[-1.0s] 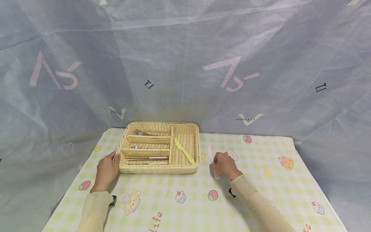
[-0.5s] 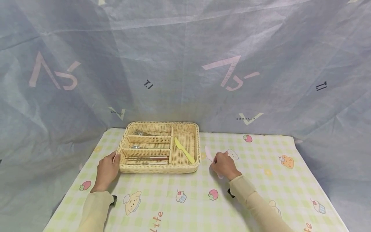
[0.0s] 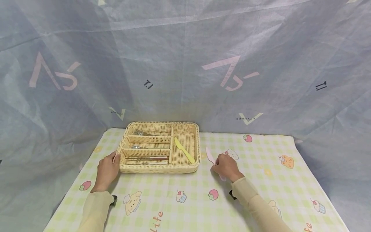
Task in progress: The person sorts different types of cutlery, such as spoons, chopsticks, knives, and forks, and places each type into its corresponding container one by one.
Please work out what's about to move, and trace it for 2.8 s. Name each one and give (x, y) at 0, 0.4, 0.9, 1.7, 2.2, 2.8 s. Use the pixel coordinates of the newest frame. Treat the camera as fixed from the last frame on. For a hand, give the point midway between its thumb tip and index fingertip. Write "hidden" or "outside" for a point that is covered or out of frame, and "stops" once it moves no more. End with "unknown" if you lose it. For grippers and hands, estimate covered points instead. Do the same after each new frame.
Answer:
pink plastic knife: (215, 164) (219, 164) (213, 152) (188, 139) (184, 144) (184, 146)
right hand: (217, 169) (220, 167) (214, 156) (193, 144) (184, 146) (184, 149)

